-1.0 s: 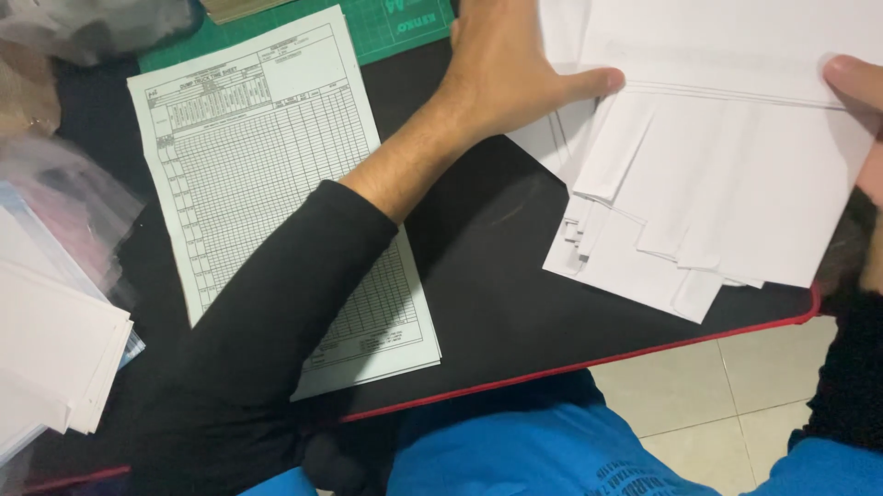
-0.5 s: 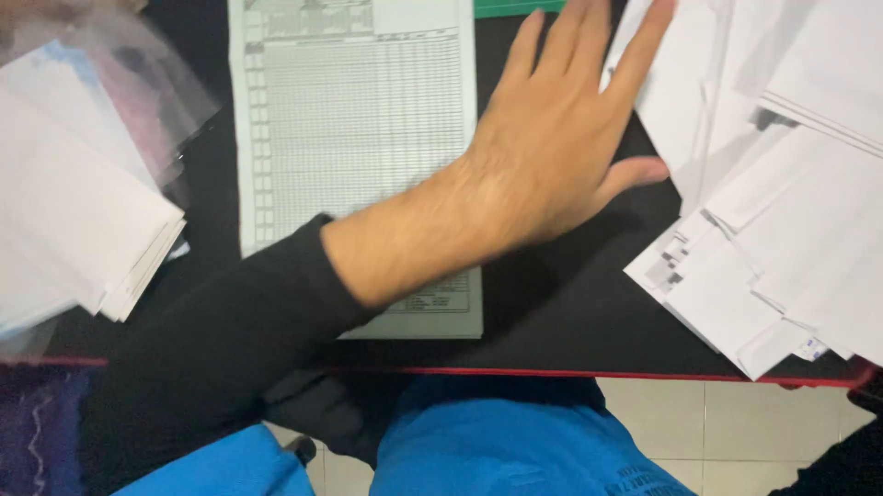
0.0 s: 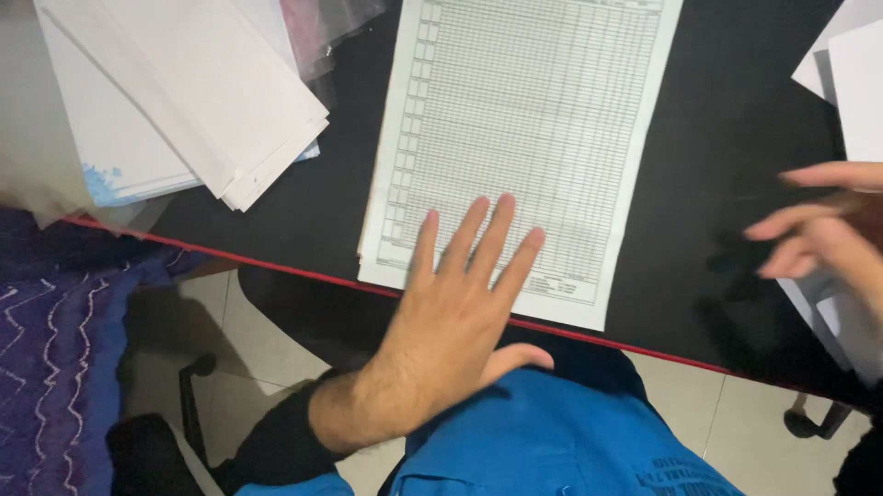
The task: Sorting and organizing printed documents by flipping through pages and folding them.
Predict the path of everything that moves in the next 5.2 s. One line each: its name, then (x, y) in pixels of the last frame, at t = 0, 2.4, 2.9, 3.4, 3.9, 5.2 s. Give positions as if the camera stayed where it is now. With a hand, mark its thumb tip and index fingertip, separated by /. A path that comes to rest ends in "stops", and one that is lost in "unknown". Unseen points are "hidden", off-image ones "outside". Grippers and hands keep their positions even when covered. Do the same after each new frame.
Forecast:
pale green grid timesheets: (521, 131) (593, 151) (538, 117) (576, 114) (558, 122) (493, 85)
left hand: (558, 369)/(542, 230) (351, 192)/(289, 108) (422, 242)/(370, 138) (387, 231)/(314, 139) (349, 201)/(271, 109) (351, 201)/(320, 127)
right hand: (759, 220)/(741, 178) (695, 188)/(684, 165) (639, 161)/(666, 74) (671, 139)/(696, 61) (650, 151)/(677, 71) (611, 103)/(626, 23)

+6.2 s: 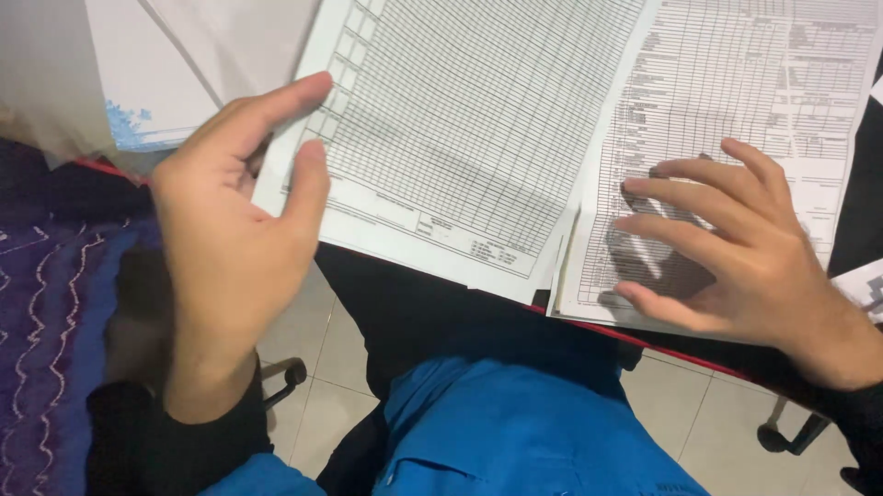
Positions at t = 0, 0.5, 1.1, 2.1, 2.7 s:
pale green grid timesheets: (476, 76) (444, 44) (463, 55) (468, 102) (468, 102)
stack of white checklist forms: (724, 124) (724, 124) (724, 124) (834, 226) outside
left hand: (316, 142)/(327, 78) (287, 137)/(278, 75) (321, 179)/(312, 122) (674, 370)/(681, 371) (674, 355)/(681, 356)
right hand: (619, 281)/(630, 227) (657, 323)/(686, 260) outside (848, 214)/outside (869, 222)/outside

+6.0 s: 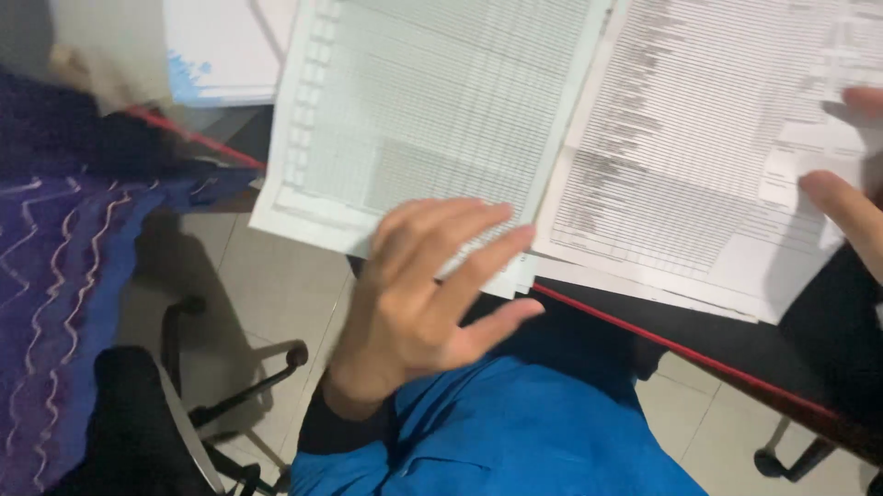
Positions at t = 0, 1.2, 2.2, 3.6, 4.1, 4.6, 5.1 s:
stack of white checklist forms: (717, 124) (829, 129) outside outside outside outside outside
left hand: (544, 303)/(523, 232) (718, 307)/(748, 269) (794, 285)/(821, 284) (821, 319)/(840, 322) (817, 308)/(859, 309) (812, 328)/(826, 332) (801, 352)/(823, 353)
right hand: (797, 176)/(838, 93) outside outside outside unknown

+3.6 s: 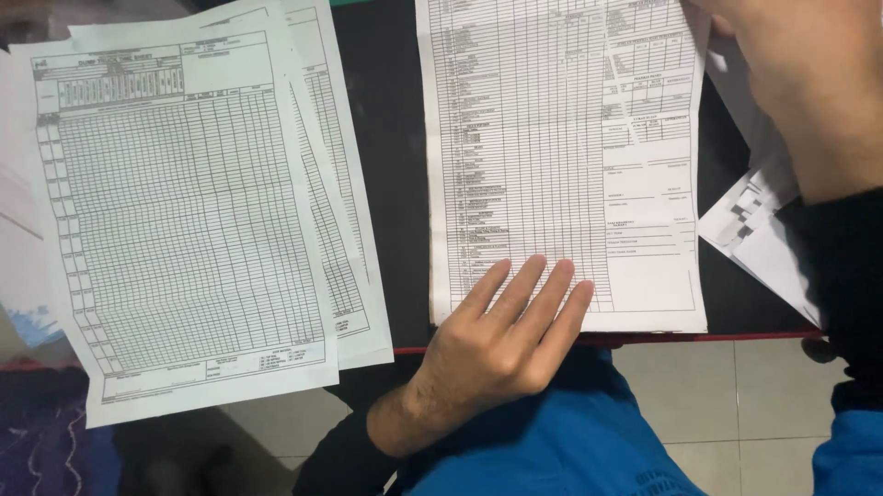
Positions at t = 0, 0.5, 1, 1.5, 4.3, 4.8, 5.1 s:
stack of white checklist forms: (563, 138) (561, 131) (563, 147) (565, 148) (576, 78) (586, 67) (246, 143)
left hand: (569, 294)/(582, 291) (567, 283)/(587, 275) (552, 311)/(560, 312) (565, 332)/(576, 327) (574, 253)/(576, 261) (570, 248)/(579, 254) (422, 285)/(390, 255)

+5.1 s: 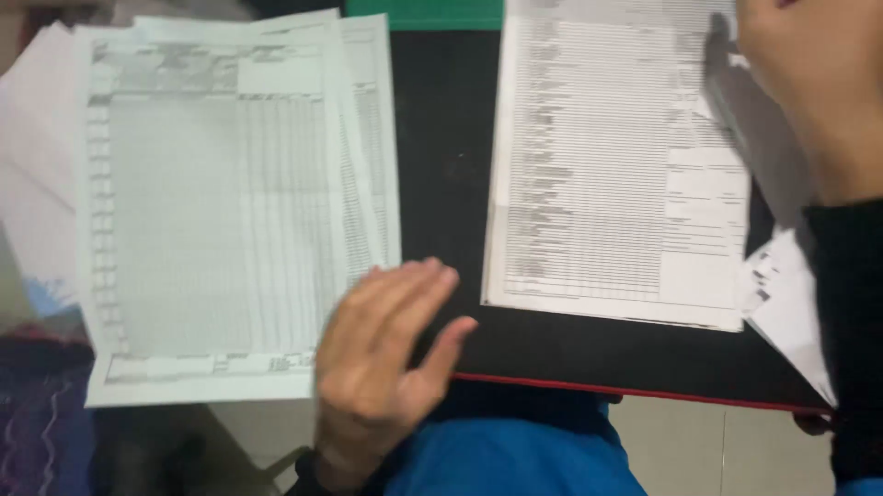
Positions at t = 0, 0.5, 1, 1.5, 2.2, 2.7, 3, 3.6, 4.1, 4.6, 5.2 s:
pale green grid timesheets: (214, 214) (234, 221) (243, 186) (234, 179) (238, 196) (252, 198) (255, 216) (281, 198) (285, 191) (281, 184) (285, 193)
pale green grid sheet: (375, 172) (375, 172) (343, 112) hidden hidden hidden hidden hidden hidden hidden hidden
left hand: (466, 317)/(441, 284) (80, 359)/(30, 347) (93, 323)/(60, 294) (87, 301)/(46, 281) (91, 326)/(37, 273) (79, 320)/(32, 261) (83, 327)/(41, 264) (119, 322)/(109, 258) (118, 331)/(92, 261) (113, 336)/(66, 270) (134, 336)/(93, 280)
right hand: outside/(794, 20) (407, 209)/(386, 164) (293, 230)/(315, 177) (276, 221)/(294, 169) (288, 229)/(297, 154) (297, 211)/(293, 194) (259, 174)/(267, 195) (255, 100)/(255, 85) (276, 93)/(273, 86) (282, 89)/(275, 75) (289, 106)/(286, 81)

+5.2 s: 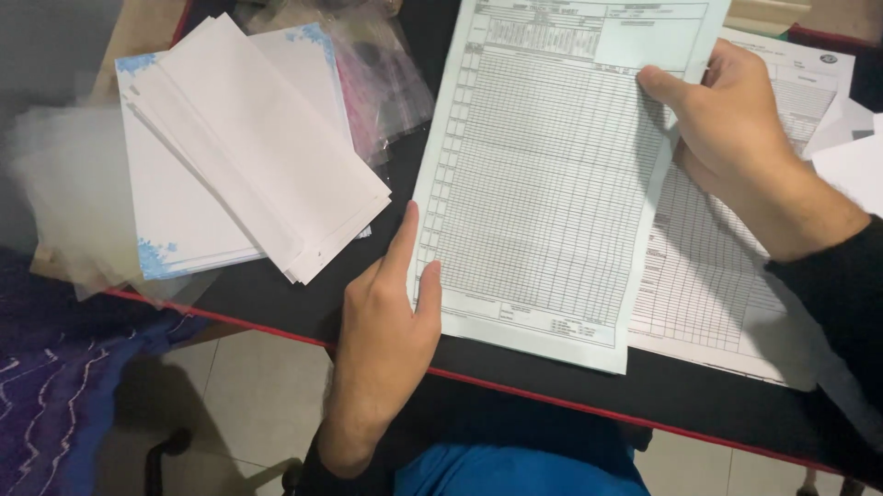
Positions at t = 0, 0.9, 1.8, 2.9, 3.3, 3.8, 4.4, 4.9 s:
pale green grid timesheets: (552, 165) (500, 156) (508, 165) (508, 165) (508, 165) (508, 165) (520, 175) (509, 170)
left hand: (429, 266)/(407, 201) (395, 251)/(392, 223) (408, 253)/(403, 227) (365, 240)/(374, 211) (480, 292)/(458, 222) (335, 268)/(363, 213) (364, 256)/(375, 212) (361, 252)/(371, 216)
right hand: (637, 68)/(636, 43) (625, 48)/(654, 66) (563, 149)/(571, 74) (536, 171)/(528, 77) (531, 174)/(527, 84) (539, 169)/(529, 79) (547, 166)/(529, 79) (544, 167)/(523, 75)

